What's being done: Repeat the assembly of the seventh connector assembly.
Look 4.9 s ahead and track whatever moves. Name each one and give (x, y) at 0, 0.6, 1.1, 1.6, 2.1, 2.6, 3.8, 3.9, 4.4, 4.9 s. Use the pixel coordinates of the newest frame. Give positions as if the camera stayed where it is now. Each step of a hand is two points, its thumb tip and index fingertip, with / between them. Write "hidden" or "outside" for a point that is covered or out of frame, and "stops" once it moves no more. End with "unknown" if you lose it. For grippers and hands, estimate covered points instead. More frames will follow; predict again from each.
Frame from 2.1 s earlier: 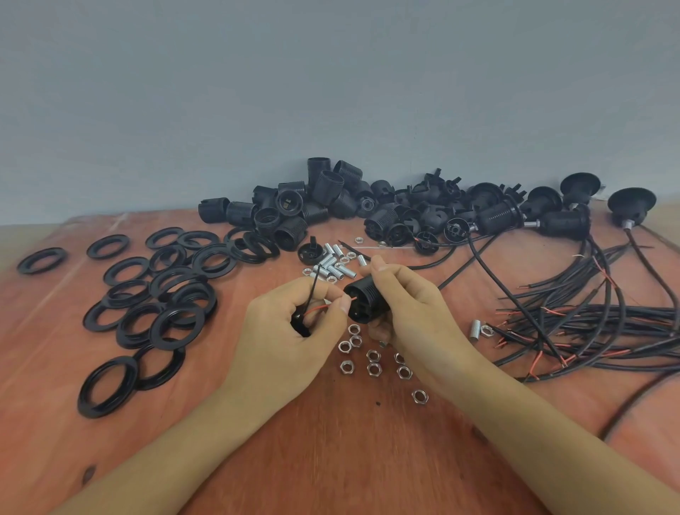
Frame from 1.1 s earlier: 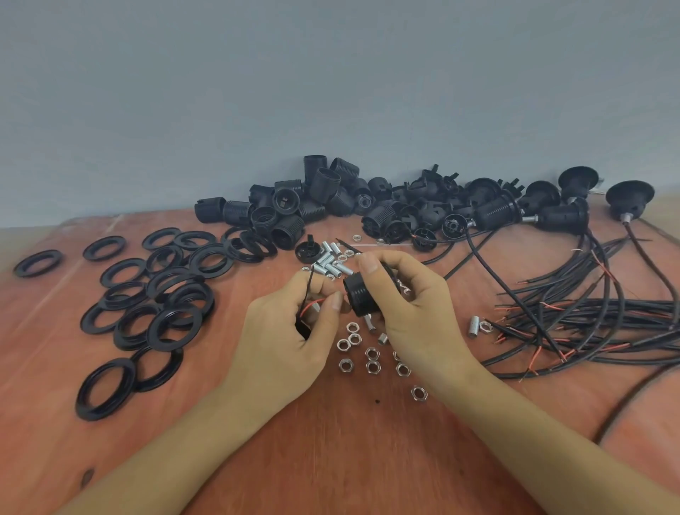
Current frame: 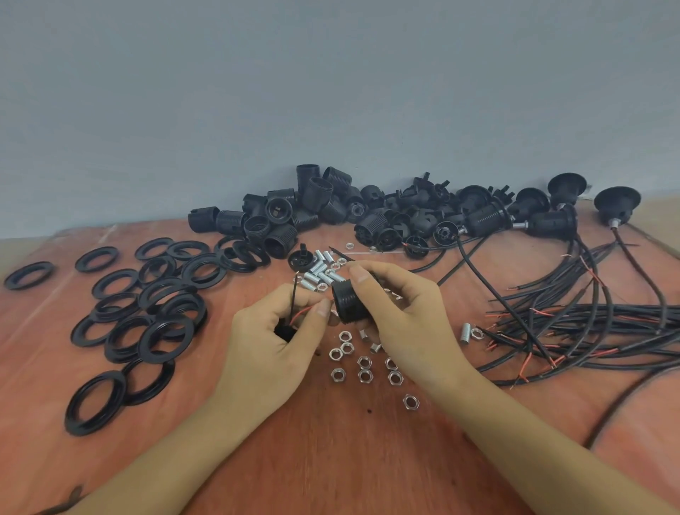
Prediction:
black threaded socket body: (353, 299) (353, 303) (352, 308) (353, 305) (348, 294) (371, 300) (358, 308) (357, 308) (360, 310) (365, 308)
black socket cap with cable: (285, 330) (290, 341) (290, 341) (287, 333) (280, 327) (316, 352) (316, 363) (315, 361) (298, 346) (301, 351)
left hand: (327, 301)/(332, 312) (324, 309)/(334, 317) (324, 312)/(328, 321) (324, 306)/(330, 310) (322, 296)/(325, 300) (336, 303)/(327, 283) (334, 312)/(344, 316) (333, 311)/(341, 318) (334, 318)/(337, 326) (335, 321)/(339, 326)
right hand: (353, 271)/(338, 272) (346, 283)/(338, 274) (342, 289)/(335, 278) (348, 278)/(337, 279) (350, 279)/(339, 257) (372, 270)/(365, 276) (359, 284)/(347, 279) (357, 283)/(344, 281) (348, 291)/(334, 290) (349, 294)/(335, 295)

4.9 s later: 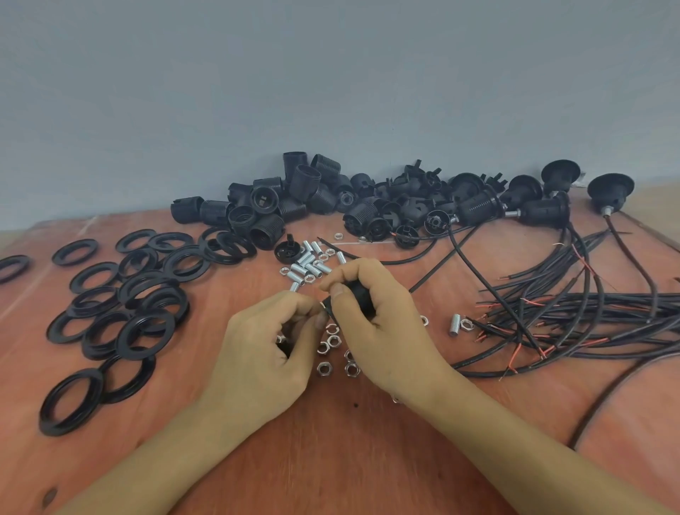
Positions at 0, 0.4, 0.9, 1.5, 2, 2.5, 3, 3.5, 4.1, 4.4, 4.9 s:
black threaded socket body: (351, 301) (348, 304) (351, 305) (345, 307) (346, 306) (347, 301) (346, 305) (345, 300) (352, 292) (360, 280) (352, 282)
black socket cap with cable: (285, 345) (281, 337) (284, 339) (282, 338) (280, 337) (277, 328) (281, 332) (278, 327) (277, 319) (295, 304) (309, 303)
left hand: (320, 314)/(324, 319) (319, 301)/(323, 312) (322, 307)/(328, 311) (322, 310)/(325, 318) (321, 307)/(326, 311) (323, 299)/(322, 305) (318, 305)/(322, 319) (319, 300)/(322, 312) (337, 302)/(324, 286) (331, 317)/(322, 262) (333, 319)/(324, 262)
right hand: (334, 287)/(319, 287) (343, 276)/(329, 278) (351, 277)/(336, 272) (341, 277)/(325, 285) (342, 278)/(323, 287) (343, 274)/(326, 280) (343, 283)/(321, 286) (344, 283)/(321, 276) (344, 264)/(345, 259) (361, 254)/(352, 247) (347, 261)/(349, 238)

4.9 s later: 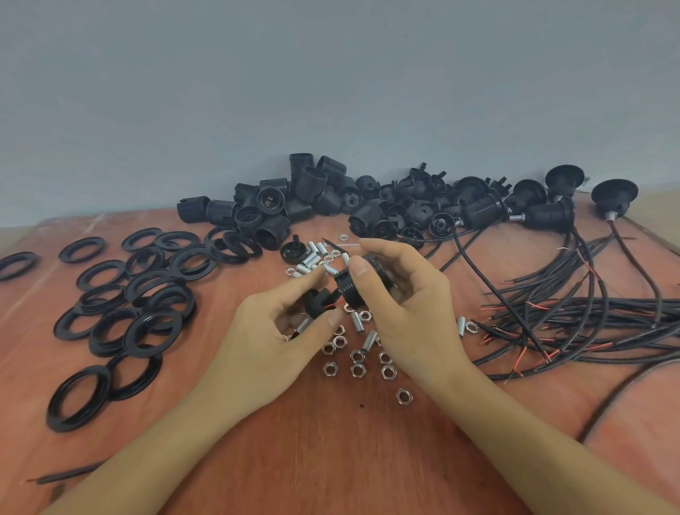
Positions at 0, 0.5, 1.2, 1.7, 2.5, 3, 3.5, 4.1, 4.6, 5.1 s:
black threaded socket body: (359, 284) (353, 285) (348, 292) (358, 309) (352, 305) (347, 316) (343, 327) (368, 360) (365, 358) (345, 307)
black socket cap with cable: (317, 304) (322, 303) (327, 312) (341, 325) (321, 312) (320, 325) (319, 338) (335, 370) (332, 367) (316, 322)
black plastic ring: (243, 245) (243, 245) (243, 245) (243, 245) (243, 245) (243, 245) (243, 245) (243, 245) (240, 243) (374, 251)
left hand: (340, 320)/(332, 264) (343, 313)/(340, 258) (319, 292)/(341, 290) (342, 313)/(371, 319) (348, 327)/(338, 260) unknown
right hand: (354, 262)/(357, 240) (352, 266)/(347, 236) (355, 264)/(340, 258) (353, 261)/(360, 303) (363, 277)/(331, 274) unknown

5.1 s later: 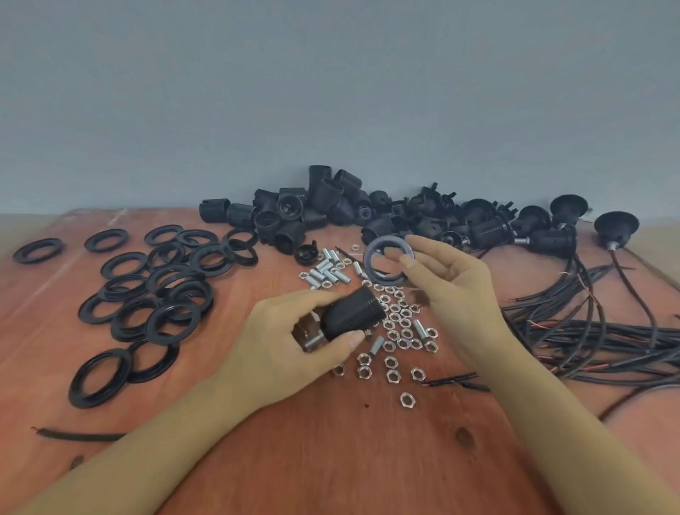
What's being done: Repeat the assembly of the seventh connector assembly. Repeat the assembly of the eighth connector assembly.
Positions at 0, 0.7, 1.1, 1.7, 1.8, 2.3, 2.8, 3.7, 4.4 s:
black threaded socket body: (359, 310) (352, 301) (360, 316) (357, 296) (355, 295) (352, 295) (349, 297) (457, 222) (547, 185)
black socket cap with cable: (331, 322) (327, 315) (330, 330) (328, 308) (325, 307) (324, 306) (321, 308) (446, 244) (550, 202)
black plastic ring: (388, 260) (369, 288) (374, 309) (372, 287) (370, 286) (364, 287) (363, 290) (465, 205) (546, 174)
left hand: (361, 330)/(355, 299) (352, 320)/(346, 288) (342, 314)/(353, 343) (348, 313)/(348, 281) (346, 311)/(347, 280) (344, 309)/(346, 279) (349, 311)/(347, 275) (366, 335)/(369, 322) (301, 301)/(302, 283)
right hand: (401, 258)/(402, 235) (379, 306)/(382, 297) (382, 342)/(370, 286) (406, 257)/(366, 304) (413, 253)/(395, 326) (397, 263)/(361, 301) (374, 310)/(363, 295) (405, 237)/(407, 236) (539, 224)/(552, 194)

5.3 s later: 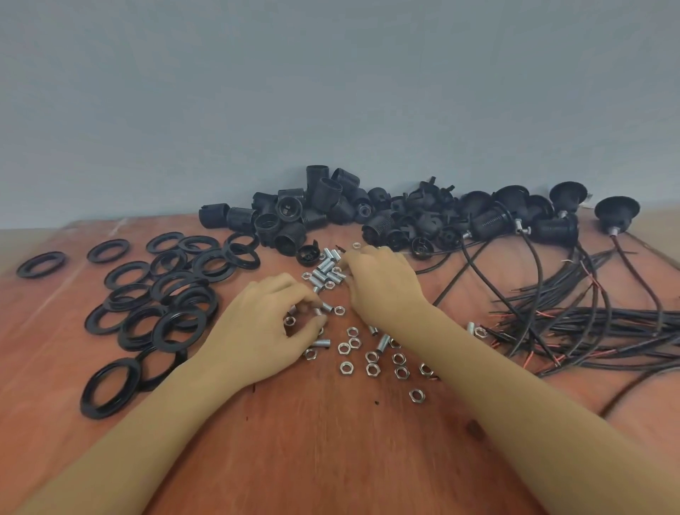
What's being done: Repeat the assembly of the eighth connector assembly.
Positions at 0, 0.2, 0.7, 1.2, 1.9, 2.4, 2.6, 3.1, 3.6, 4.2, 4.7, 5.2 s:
silver threaded tube: (326, 307) (326, 307) (326, 307) (336, 308) (351, 297) (338, 295) (336, 290) (336, 293) (337, 296) (344, 302) (342, 301) (336, 299)
left hand: (323, 319)/(320, 312) (326, 321)/(325, 316) (325, 319)/(328, 314) (325, 319)/(327, 314) (333, 314)/(335, 274) (335, 304)/(333, 283) (328, 294)/(329, 275) (329, 298)/(332, 279) (329, 298)/(335, 280) (332, 304)/(336, 285) (329, 302)/(334, 285) (327, 301)/(333, 286)
right hand: (350, 270)/(343, 259) (346, 271)/(335, 259) (348, 299)/(335, 276) (348, 299)/(324, 273) (341, 302)/(340, 275) (339, 294)/(347, 272) (342, 290)/(344, 269) (344, 280)/(340, 305) (341, 280)/(343, 316) (342, 279)/(347, 326) (341, 281)/(349, 325) (340, 288)/(347, 319)

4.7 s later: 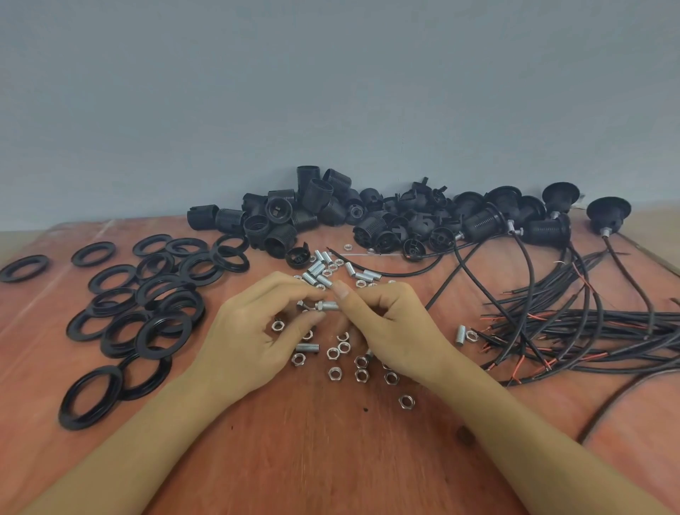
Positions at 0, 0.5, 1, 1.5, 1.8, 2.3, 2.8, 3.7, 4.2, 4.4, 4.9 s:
silver hex nut: (320, 306) (317, 305) (319, 308) (317, 307) (322, 309) (328, 313) (329, 314) (331, 316) (331, 316) (329, 316) (326, 310)
black two-core cable: hidden hidden hidden hidden hidden hidden hidden (502, 288) (473, 261) (470, 261) (452, 241)
left hand: (316, 307)/(322, 290) (314, 306)/(320, 291) (319, 310)/(324, 293) (314, 308)/(321, 291) (319, 312)/(324, 296) (328, 316)/(330, 300) (328, 319)/(330, 303) (331, 319)/(331, 305) (332, 319)/(332, 307) (332, 321)/(330, 308) (326, 314)/(329, 299)
right hand: (328, 286)/(336, 330) (327, 292)/(334, 324) (331, 287)/(341, 318) (327, 296)/(335, 317) (328, 296)/(333, 310) (501, 223)/(488, 218) (528, 300)/(522, 295) (513, 285)/(514, 275) (457, 302)/(451, 292) (456, 297)/(459, 294) (419, 260)/(401, 255)

